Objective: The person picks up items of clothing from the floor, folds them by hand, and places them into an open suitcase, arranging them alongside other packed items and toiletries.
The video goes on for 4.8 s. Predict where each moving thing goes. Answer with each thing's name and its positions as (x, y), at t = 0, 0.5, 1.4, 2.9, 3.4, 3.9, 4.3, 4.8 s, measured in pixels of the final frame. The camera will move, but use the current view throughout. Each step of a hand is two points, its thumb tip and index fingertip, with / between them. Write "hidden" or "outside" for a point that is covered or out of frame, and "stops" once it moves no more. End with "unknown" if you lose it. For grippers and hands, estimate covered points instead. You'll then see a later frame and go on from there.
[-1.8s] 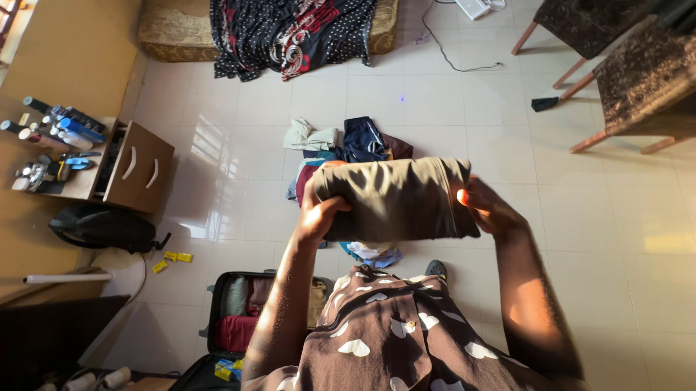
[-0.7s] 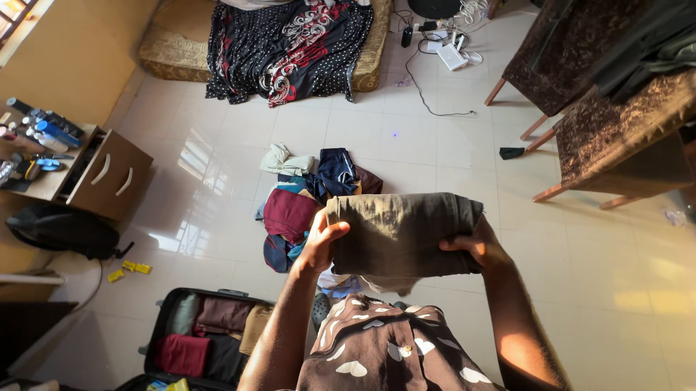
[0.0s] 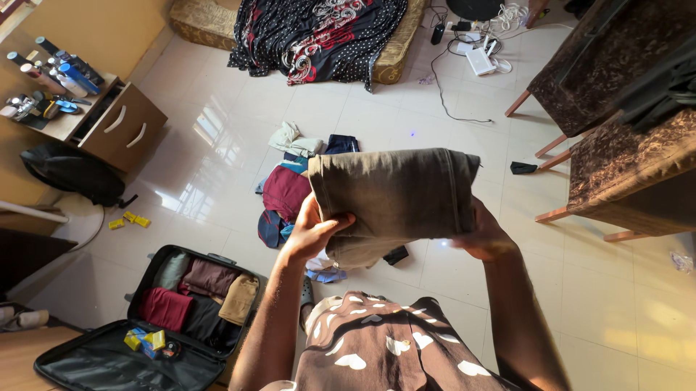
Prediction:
grey folded jeans: (394, 198) (362, 213) (306, 228) (432, 199) (414, 175) (318, 217) (322, 218) (311, 216)
left hand: (351, 219)/(346, 191) (308, 232)/(311, 191) (259, 190)/(290, 201) (373, 238)/(380, 207) (365, 230)/(371, 211) (279, 189)/(287, 191) (262, 205)/(272, 198) (269, 202)/(281, 193)
right hand: (451, 224)/(448, 193) (415, 226)/(415, 191) (330, 242)/(339, 218) (466, 227)/(469, 188) (441, 205)/(449, 174) (354, 231)/(359, 186) (367, 203)/(343, 183) (359, 240)/(361, 210)

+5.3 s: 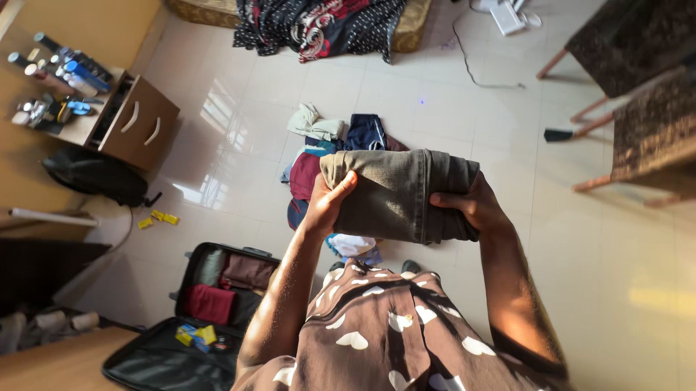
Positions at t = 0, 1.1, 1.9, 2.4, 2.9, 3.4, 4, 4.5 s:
grey folded jeans: (399, 197) (426, 240) (277, 339) outside outside outside outside outside
left hand: (354, 174)/(362, 169) (383, 261)/(383, 246) (257, 358)/(249, 355) outside outside outside outside outside
right hand: (431, 201)/(429, 175) (423, 201)/(413, 194) (277, 324)/(268, 309) (236, 369)/(228, 344) outside/(196, 367) (157, 374)/(159, 366) outside outside

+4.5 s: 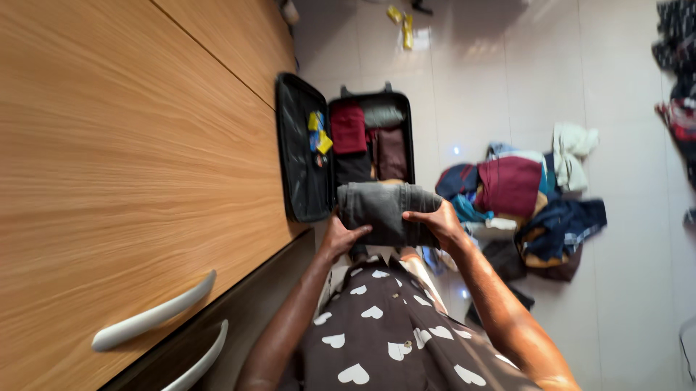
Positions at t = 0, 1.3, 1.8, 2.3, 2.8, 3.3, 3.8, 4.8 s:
grey folded jeans: (387, 214) (366, 198) (362, 198) (360, 203) (359, 203) (354, 196) (358, 201) (358, 201)
left hand: (372, 226)/(350, 199) (354, 205)/(342, 192) (358, 210)/(358, 184) (357, 205)/(353, 187) (356, 204)/(351, 187) (364, 209)/(360, 202) (390, 218)/(386, 203) (537, 272)/(546, 268)
right hand: (405, 216)/(405, 202) (367, 198)/(382, 178) (369, 209)/(361, 187) (367, 203)/(359, 185) (368, 197)/(358, 184) (363, 204)/(361, 183) (418, 211)/(419, 185) (585, 374)/(607, 365)

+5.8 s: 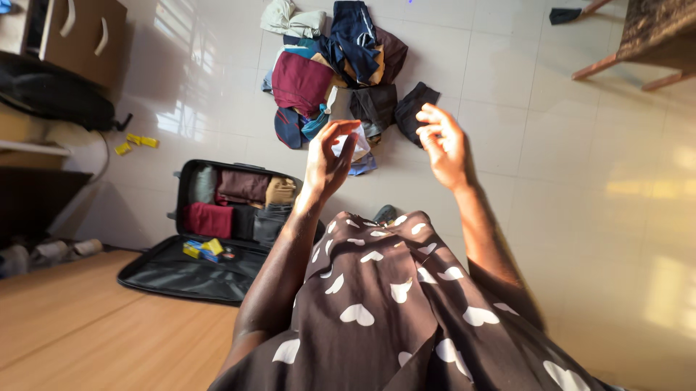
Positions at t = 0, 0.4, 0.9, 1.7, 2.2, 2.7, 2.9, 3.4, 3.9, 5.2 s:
white garment: (351, 141) (351, 141) (351, 141) (351, 141) (351, 141) (351, 141) (337, 129) (326, 131) (314, 117) (400, 138)
left hand: (356, 135)/(359, 123) (342, 125)/(341, 111) (322, 89)/(314, 65) (310, 65)/(324, 76) (311, 86)/(319, 92) (320, 98)/(324, 96) (320, 102)/(323, 101) (304, 109)/(307, 112) (296, 90)/(317, 101) (404, 160)/(406, 152)
right hand: (423, 127)/(427, 103) (391, 122)/(390, 97) (338, 83)/(338, 59) (318, 76)/(315, 71) (331, 102)/(331, 95) (328, 113)/(330, 106) (325, 108)/(326, 101) (320, 78)/(316, 78) (296, 105)/(293, 106) (462, 161)/(460, 136)

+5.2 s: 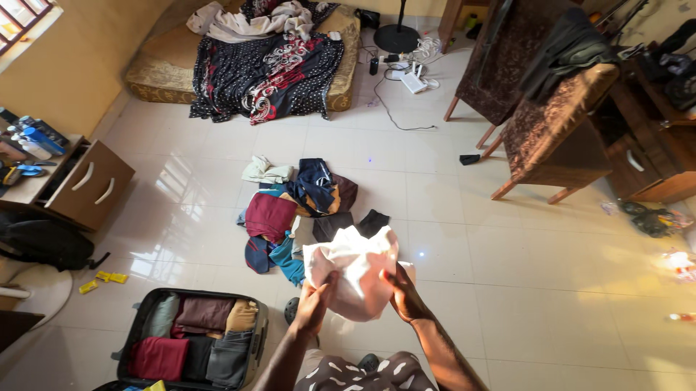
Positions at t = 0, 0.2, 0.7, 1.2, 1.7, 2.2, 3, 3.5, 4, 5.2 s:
white garment: (355, 272) (359, 282) (337, 251) (278, 210) (279, 196) (302, 221) (329, 202) (308, 195) (282, 185) (280, 202)
left hand: (335, 275)/(340, 270) (332, 269)/(334, 256) (312, 229)/(314, 215) (238, 198)/(242, 181) (231, 183)/(221, 159) (289, 189)/(293, 177) (303, 163)/(310, 162) (271, 164)/(261, 160) (221, 162)/(216, 160) (261, 168)/(272, 176)
right hand: (383, 272)/(383, 255) (393, 291)/(395, 266) (374, 231)/(372, 208) (302, 203)/(291, 185) (299, 181)/(293, 168) (327, 187)/(311, 170) (362, 192)/(343, 173) (352, 154)/(356, 163) (297, 157)/(301, 160) (278, 159)/(281, 159)

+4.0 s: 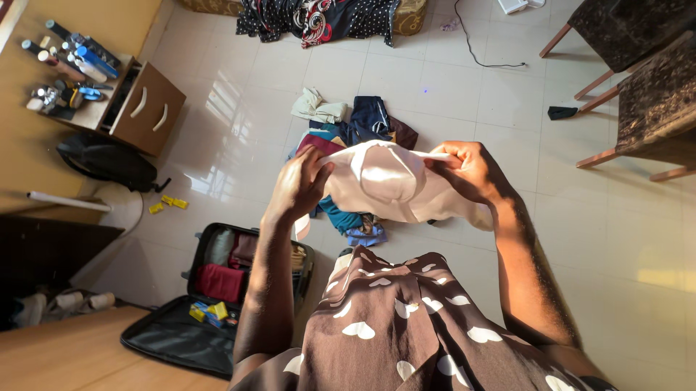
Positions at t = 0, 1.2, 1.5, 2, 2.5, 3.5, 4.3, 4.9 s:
white garment: (389, 182) (382, 201) (392, 192) (455, 193) (454, 200) (356, 160) (346, 165) (421, 166)
left hand: (333, 165)/(324, 160) (375, 169)/(384, 178) (388, 164)/(404, 166) (434, 186)/(411, 143) (452, 183)/(447, 160) (371, 188)/(369, 151) (332, 170)/(338, 141) (405, 182)/(401, 145)
right hand: (426, 164)/(427, 165) (402, 165)/(403, 162) (393, 200)/(408, 148) (478, 185)/(459, 153) (486, 191)/(496, 191) (396, 136)/(396, 118) (365, 206)/(370, 158) (447, 185)/(448, 161)

